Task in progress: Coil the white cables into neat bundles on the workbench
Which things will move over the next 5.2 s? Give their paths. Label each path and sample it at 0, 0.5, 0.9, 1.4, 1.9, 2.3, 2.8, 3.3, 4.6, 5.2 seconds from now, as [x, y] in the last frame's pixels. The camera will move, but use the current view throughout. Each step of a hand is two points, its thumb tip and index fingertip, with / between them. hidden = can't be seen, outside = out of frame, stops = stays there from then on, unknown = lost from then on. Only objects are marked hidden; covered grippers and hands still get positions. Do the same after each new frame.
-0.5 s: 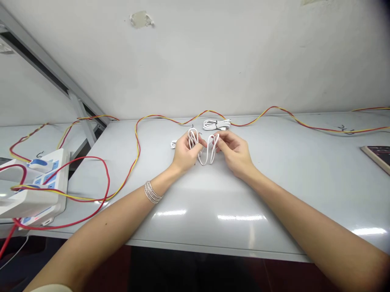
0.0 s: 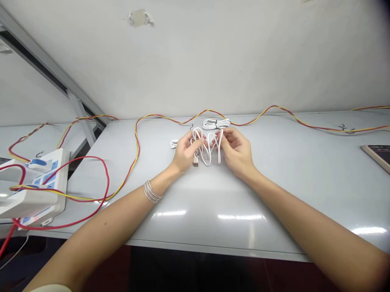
white USB cable: [207, 147] [207, 148] [206, 149] [207, 148] [209, 149] [210, 148] [211, 147] [212, 147] [214, 145] [215, 144]
left hand: [207, 137]/[204, 140] [218, 149]/[205, 143] [212, 146]/[202, 139] [210, 144]/[204, 135] [215, 143]/[205, 135] [210, 139]/[202, 133] [211, 142]/[204, 137] [212, 139]/[205, 141] [209, 139]/[201, 129] [207, 135]/[200, 130]
right hand: [217, 133]/[217, 135] [216, 134]/[216, 136] [216, 134]/[214, 137] [216, 133]/[216, 140] [206, 141]/[209, 143] [206, 140]/[215, 150] [211, 137]/[213, 146] [213, 136]/[216, 147] [216, 134]/[213, 140] [216, 136]/[212, 140]

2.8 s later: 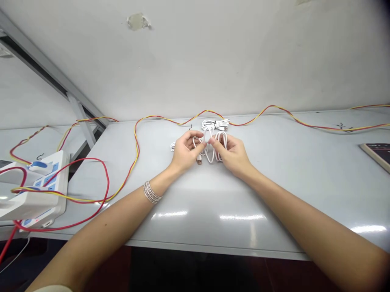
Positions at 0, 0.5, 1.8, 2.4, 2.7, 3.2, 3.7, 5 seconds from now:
left hand: [210, 142]/[202, 137] [210, 139]/[204, 141] [208, 139]/[199, 129] [206, 136]/[199, 131] [207, 137]/[204, 134] [206, 138]/[203, 134] [208, 136]/[205, 133] [210, 137]/[205, 138]
right hand: [209, 137]/[212, 146] [211, 136]/[215, 147] [214, 134]/[212, 140] [214, 136]/[210, 140] [214, 136]/[208, 134] [215, 134]/[210, 135] [212, 136]/[209, 141] [204, 146]/[212, 140]

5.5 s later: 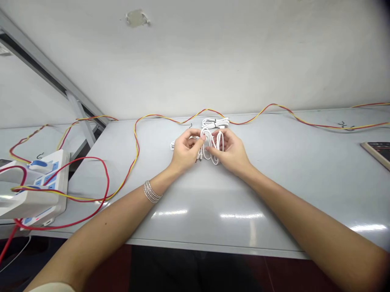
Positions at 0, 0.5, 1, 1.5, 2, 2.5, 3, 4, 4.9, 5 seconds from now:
left hand: [210, 135]/[203, 137] [209, 135]/[203, 136] [208, 134]/[200, 137] [210, 137]/[204, 138] [211, 141]/[204, 141] [203, 133]/[198, 141] [207, 134]/[201, 136] [218, 145]/[217, 145] [218, 150]/[216, 149] [222, 156]/[216, 151]
right hand: [205, 147]/[213, 137] [207, 153]/[213, 146] [207, 148]/[214, 144] [206, 147]/[216, 145] [207, 143]/[217, 145] [207, 145]/[215, 137] [207, 143]/[213, 136] [200, 156]/[201, 138] [206, 155]/[205, 146] [209, 157]/[204, 147]

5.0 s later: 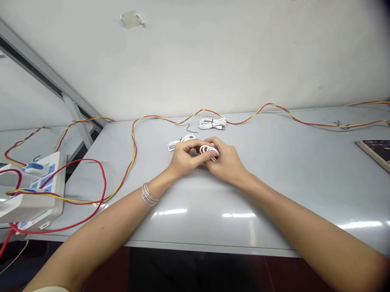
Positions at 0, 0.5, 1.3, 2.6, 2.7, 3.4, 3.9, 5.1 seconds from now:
left hand: [219, 156]/[213, 151] [212, 152]/[211, 149] [207, 142]/[207, 142] [209, 144]/[204, 148] [208, 145]/[204, 150] [203, 152]/[202, 156] [198, 154]/[194, 160] [216, 147]/[209, 151]
right hand: [206, 158]/[201, 147] [208, 157]/[204, 149] [207, 155]/[209, 156] [206, 154]/[212, 160] [206, 155]/[212, 161] [206, 157]/[211, 163] [210, 160]/[209, 165] [206, 156]/[203, 164]

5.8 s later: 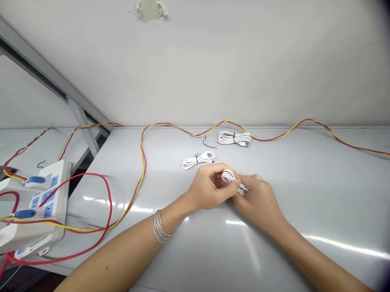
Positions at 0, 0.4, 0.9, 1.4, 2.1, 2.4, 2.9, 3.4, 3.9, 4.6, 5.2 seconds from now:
white USB cable: [233, 182] [234, 181] [232, 180] [231, 180] [231, 178] [229, 173] [223, 172] [224, 171] [231, 170] [226, 167] [224, 162]
left hand: [247, 184]/[238, 184] [247, 183]/[237, 181] [249, 184]/[236, 181] [246, 184]/[235, 181] [245, 183]/[235, 180] [249, 180]/[230, 177] [238, 173]/[220, 176] [244, 179]/[230, 182] [246, 167]/[231, 174] [245, 179]/[231, 171] [243, 174]/[236, 168]
right hand: [233, 187]/[235, 196] [230, 183]/[233, 194] [227, 182]/[229, 192] [227, 182]/[231, 194] [227, 181]/[231, 193] [226, 177]/[221, 181] [223, 180]/[221, 177] [220, 181]/[220, 180] [224, 195]/[224, 186] [218, 184]/[215, 180] [220, 175]/[218, 165]

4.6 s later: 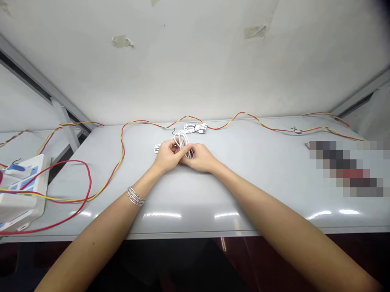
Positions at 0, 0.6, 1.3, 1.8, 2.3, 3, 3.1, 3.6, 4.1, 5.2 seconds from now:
white USB cable: [183, 144] [182, 141] [182, 142] [153, 130] [160, 133] [171, 137] [172, 138] [176, 141] [180, 146] [181, 147]
black twist tie: [174, 132] [174, 132] [174, 132] [174, 132] [174, 132] [180, 135] [181, 137] [186, 139] [180, 149] [179, 147]
left hand: [194, 149]/[188, 147] [190, 143]/[189, 143] [190, 143]/[185, 148] [160, 122]/[160, 133] unknown
right hand: [179, 157]/[179, 157] [181, 151]/[182, 146] [182, 152]/[181, 150] [178, 160]/[178, 149] [180, 154]/[176, 138] [181, 137]/[182, 135] [182, 137]/[182, 138] [186, 142]/[192, 146] [178, 150]/[184, 154] [179, 154]/[183, 156]

